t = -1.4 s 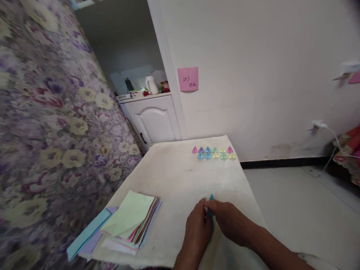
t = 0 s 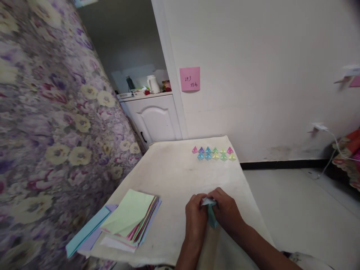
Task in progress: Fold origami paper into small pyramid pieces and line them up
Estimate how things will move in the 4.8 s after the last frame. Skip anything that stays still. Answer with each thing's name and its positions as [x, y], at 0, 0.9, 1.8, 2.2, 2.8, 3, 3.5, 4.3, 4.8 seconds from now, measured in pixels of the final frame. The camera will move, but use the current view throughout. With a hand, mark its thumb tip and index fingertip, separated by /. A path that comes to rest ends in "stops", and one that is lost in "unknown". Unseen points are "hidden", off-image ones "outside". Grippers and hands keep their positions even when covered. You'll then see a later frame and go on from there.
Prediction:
light blue folded origami paper: [210, 210] [210, 209] [211, 206] [210, 205] [213, 216] [210, 214] [208, 210] [209, 203] [210, 200]
left hand: [203, 206]/[210, 197] [206, 205]/[208, 197] [208, 207]/[206, 201] [205, 202]/[205, 204] [208, 207]/[206, 198] [206, 203]/[203, 197] [206, 203]/[204, 199] [211, 204]/[210, 207] [213, 203]/[214, 200]
right hand: [216, 203]/[208, 202] [219, 206]/[207, 200] [217, 203]/[208, 199] [218, 204]/[208, 200] [211, 207]/[211, 201] [212, 207]/[216, 208] [213, 209]/[219, 211] [212, 203]/[214, 204] [214, 196]/[216, 201]

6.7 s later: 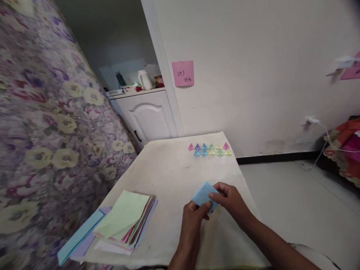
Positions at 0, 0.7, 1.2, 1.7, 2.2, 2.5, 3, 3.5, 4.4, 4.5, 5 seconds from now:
left hand: [210, 202]/[211, 203] [207, 197]/[207, 198] [199, 197]/[194, 188] [198, 199]/[197, 195] [201, 200]/[202, 203] [200, 203]/[204, 205] [207, 214]/[215, 205] [205, 200]/[198, 191] [205, 200]/[206, 196] stops
right hand: [210, 195]/[211, 196] [209, 196]/[210, 197] [208, 196]/[206, 193] [207, 201]/[205, 198] [207, 201]/[202, 196] [205, 202]/[202, 200] [208, 199]/[206, 198] [206, 204]/[206, 205] [206, 197]/[207, 201] [207, 197]/[209, 201] [209, 199]/[208, 186]

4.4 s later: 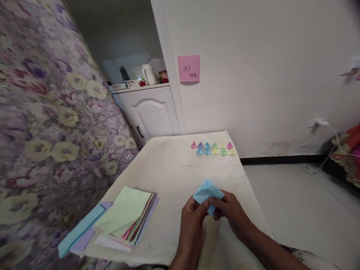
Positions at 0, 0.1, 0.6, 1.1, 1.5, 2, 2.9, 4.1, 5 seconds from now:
left hand: [208, 201]/[209, 196] [208, 201]/[209, 197] [206, 199]/[208, 197] [208, 201]/[210, 199] [207, 202]/[209, 202] [194, 194]/[208, 196] [213, 203]/[212, 200] [210, 203]/[211, 202] [205, 198]/[206, 198]
right hand: [210, 198]/[210, 202] [210, 198]/[212, 202] [212, 200]/[212, 187] [212, 200]/[214, 198] [213, 201]/[210, 202] [216, 202]/[208, 203] [210, 202]/[211, 204] [211, 201]/[214, 204] [212, 199]/[217, 205]

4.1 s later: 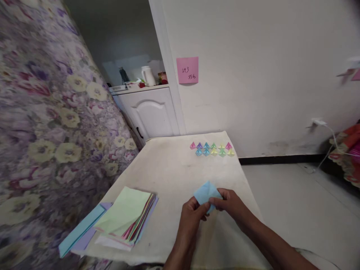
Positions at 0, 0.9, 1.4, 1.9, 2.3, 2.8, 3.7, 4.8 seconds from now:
light blue folded origami paper: [208, 195] [202, 194] [202, 194] [214, 201] [214, 204] [214, 206] [202, 201] [206, 199]
left hand: [209, 202]/[210, 201] [204, 197]/[205, 197] [204, 196]/[205, 193] [214, 202]/[214, 196] [214, 203]/[215, 197] [213, 203]/[206, 192] [207, 198]/[205, 202] [210, 201]/[210, 206]
right hand: [210, 200]/[213, 203] [211, 198]/[216, 203] [213, 196]/[214, 190] [214, 190]/[219, 197] [212, 194]/[218, 200] [211, 200]/[216, 203] [210, 201]/[213, 206] [212, 199]/[210, 201]

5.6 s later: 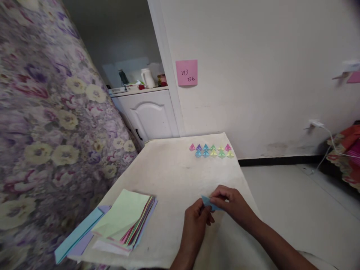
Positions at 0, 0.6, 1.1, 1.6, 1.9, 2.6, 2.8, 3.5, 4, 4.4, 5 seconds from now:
light blue folded origami paper: [209, 202] [210, 202] [204, 197] [205, 200] [204, 198] [206, 200] [207, 201] [208, 197] [209, 198] [210, 194] [213, 194]
left hand: [211, 206]/[214, 210] [210, 205]/[213, 212] [208, 202]/[209, 208] [208, 203]/[210, 203] [205, 201]/[207, 201] [210, 204]/[213, 204] [210, 205]/[212, 196] [210, 204]/[212, 189] [207, 200]/[210, 198] [207, 200]/[206, 203] [210, 200]/[211, 206]

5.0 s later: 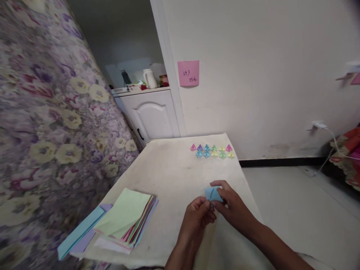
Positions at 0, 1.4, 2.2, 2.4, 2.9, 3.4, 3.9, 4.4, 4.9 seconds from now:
light blue folded origami paper: [213, 194] [215, 204] [217, 203] [215, 201] [212, 199] [210, 198] [211, 199] [210, 199] [207, 199]
left hand: [210, 200]/[211, 207] [209, 198]/[212, 205] [218, 204]/[219, 210] [216, 204]/[217, 211] [217, 202]/[218, 206] [213, 200]/[215, 205] [215, 200]/[218, 206] [210, 198]/[216, 204] [209, 198]/[213, 201]
right hand: [216, 201]/[217, 206] [214, 194]/[216, 200] [214, 192]/[218, 196] [214, 187]/[218, 195] [213, 192]/[217, 197] [214, 193]/[215, 190] [212, 198]/[214, 197] [211, 197]/[214, 198] [213, 201]/[205, 202]

